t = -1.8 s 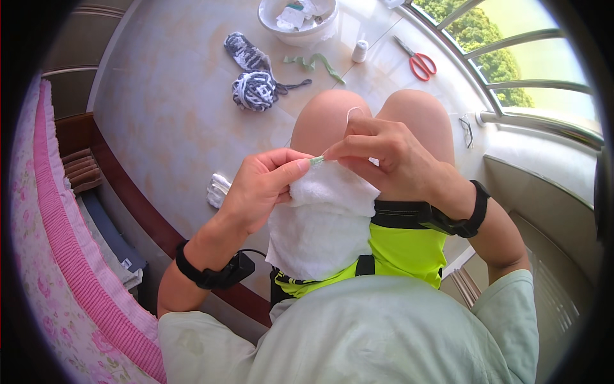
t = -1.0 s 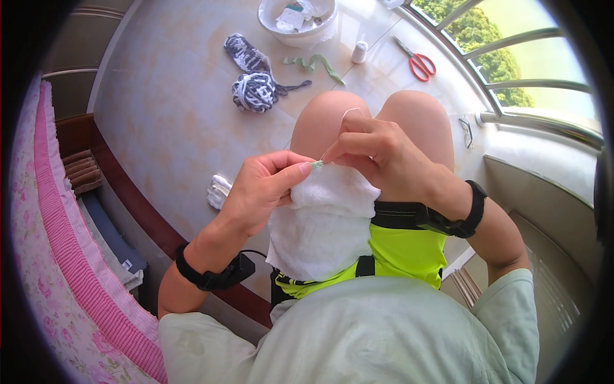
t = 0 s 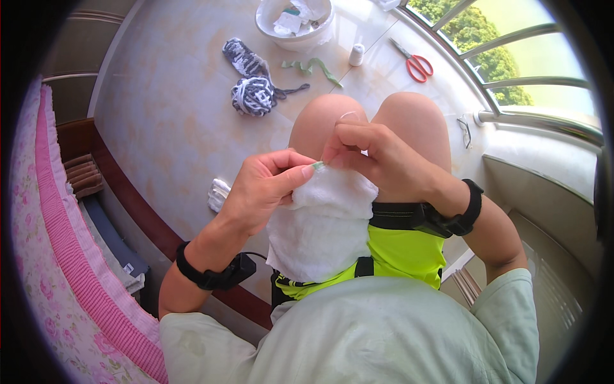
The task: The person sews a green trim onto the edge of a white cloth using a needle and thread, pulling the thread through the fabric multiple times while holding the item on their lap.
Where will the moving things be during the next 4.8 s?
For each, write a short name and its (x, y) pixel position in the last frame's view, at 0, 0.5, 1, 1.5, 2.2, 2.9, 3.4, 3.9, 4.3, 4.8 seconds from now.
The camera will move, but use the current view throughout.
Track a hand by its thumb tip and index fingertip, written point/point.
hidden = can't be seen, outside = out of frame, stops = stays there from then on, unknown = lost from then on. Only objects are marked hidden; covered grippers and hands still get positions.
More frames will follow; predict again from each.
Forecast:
sewing needle with white thread: (323, 163) (332, 162) (317, 165) (386, 61) (323, 164) (316, 167) (315, 168) (322, 167) (329, 164) (312, 171)
left hand: (310, 166)/(318, 168) (317, 165)/(326, 169) (315, 161)/(317, 169) (306, 180)/(314, 180) (298, 170)/(311, 172) (299, 172)/(311, 172) (300, 172)/(311, 173) (307, 171)/(317, 172) (314, 168)/(321, 172) (316, 168)/(317, 174)
right hand: (336, 161)/(338, 159) (342, 156)/(342, 159) (332, 163)/(331, 152) (403, 69)/(370, 83) (342, 162)/(335, 158) (337, 169)/(325, 166) (330, 166)/(325, 164) (336, 162)/(333, 163) (340, 159)/(339, 163) (326, 167)/(327, 160)

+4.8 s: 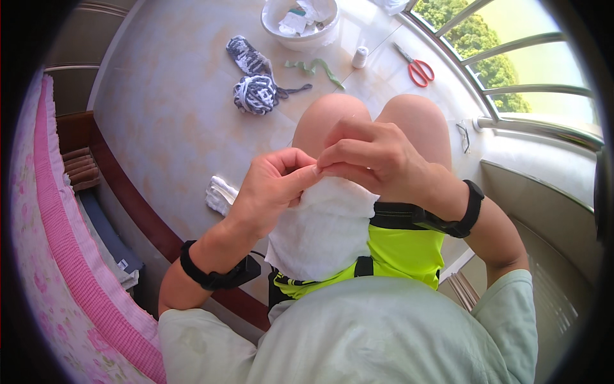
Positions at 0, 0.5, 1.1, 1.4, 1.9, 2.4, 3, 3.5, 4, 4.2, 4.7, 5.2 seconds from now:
sewing needle with white thread: (318, 168) (438, 58) (326, 170) (320, 166) (321, 165) (320, 166) (321, 167) (334, 166) (340, 162) (333, 159) (330, 137) (467, 38)
left hand: (320, 166)/(321, 172) (308, 183)/(314, 183) (301, 169)/(311, 173) (300, 167)/(311, 172) (301, 168)/(312, 171) (302, 171)/(311, 174) (306, 170)/(314, 172) (317, 169)/(326, 172) (327, 166)/(332, 171) (324, 166)/(325, 172) (310, 176)/(314, 182) (307, 176)/(316, 179)
right hand: (331, 164)/(332, 158) (450, 61)/(420, 73) (342, 168)/(337, 162) (342, 171)/(330, 166) (343, 172)/(334, 167) (338, 167)/(331, 164) (337, 165)/(334, 164) (343, 158)/(345, 165) (344, 160)/(342, 165) (340, 154)/(336, 151) (328, 141)/(329, 143) (465, 57)/(415, 29)

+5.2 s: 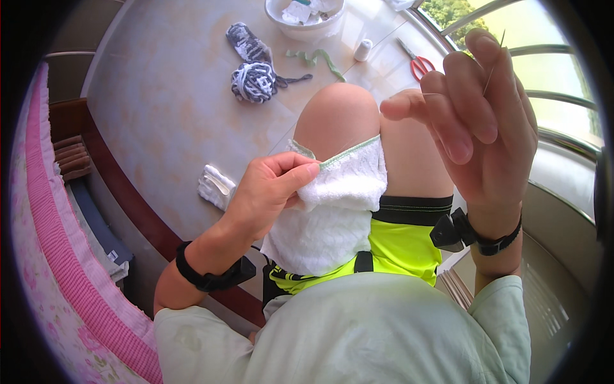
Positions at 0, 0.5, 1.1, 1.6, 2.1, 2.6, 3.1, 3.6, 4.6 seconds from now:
white cloth with green trim: (323, 211) (322, 205) (335, 186) (335, 185) (331, 183) (332, 185) (329, 187) (320, 187) (311, 189)
sewing needle with white thread: (502, 42) (360, 133) (366, 130) (370, 128) (364, 134) (358, 140) (353, 146) (359, 142) hidden
left hand: (313, 166)/(321, 170) (296, 148)/(318, 158) (305, 117)/(307, 94) (326, 124)/(337, 110) (330, 115)/(336, 106) (333, 113)/(334, 107) (326, 119)/(332, 113) (316, 115)/(318, 109) (313, 116)/(311, 105)
right hand: (495, 58)/(457, 25) (363, 147)/(355, 130) (379, 139)/(388, 142) (366, 132)/(367, 124) (363, 127)/(370, 122) (361, 125)/(369, 123) (357, 125)/(370, 127) (358, 125)/(361, 122) (352, 123)/(358, 120)

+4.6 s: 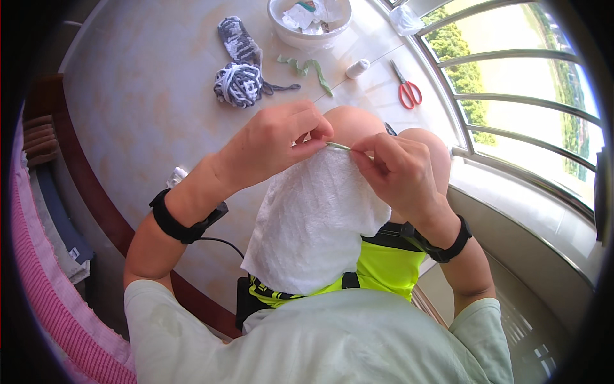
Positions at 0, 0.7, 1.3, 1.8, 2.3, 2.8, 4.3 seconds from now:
white cloth with green trim: (313, 219) (311, 223) (309, 225) (323, 223) (337, 255) (352, 244) (336, 231)
sewing needle with white thread: hidden hidden hidden hidden hidden (446, 205) (357, 180)
left hand: (320, 143)/(322, 132) (308, 162)/(319, 154) (323, 148)/(322, 143) (322, 151)/(323, 150) (338, 228)/(334, 211) (338, 207)/(328, 194) (332, 187)/(337, 185)
right hand: (359, 156)/(367, 155) (365, 175)/(361, 165) (364, 185)/(354, 162) (381, 167)/(385, 157) (405, 201)/(406, 190) (448, 210)/(441, 195) (374, 189)/(370, 184)

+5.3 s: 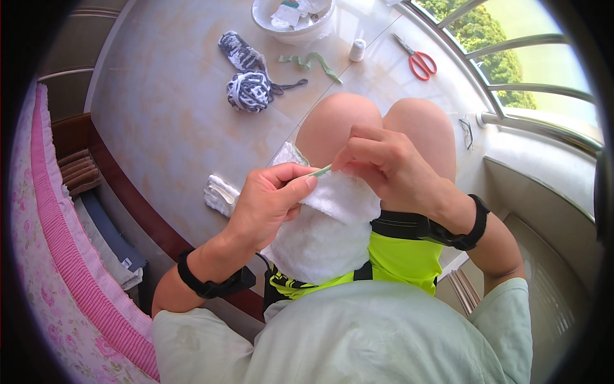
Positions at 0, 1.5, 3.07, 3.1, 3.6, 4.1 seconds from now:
sewing needle with white thread: (332, 169) (351, 166) (387, 146) (376, 141) (327, 172) (328, 174)
left hand: (313, 179)/(322, 176) (336, 172)/(345, 176) (315, 187)/(322, 187) (314, 186)/(322, 185) (309, 178)/(319, 178) (311, 181)/(320, 181)
right hand: (352, 167)/(344, 166) (359, 163)/(356, 165) (422, 147)/(408, 144) (397, 157)/(388, 150) (353, 177)/(341, 173) (352, 174)/(341, 172)

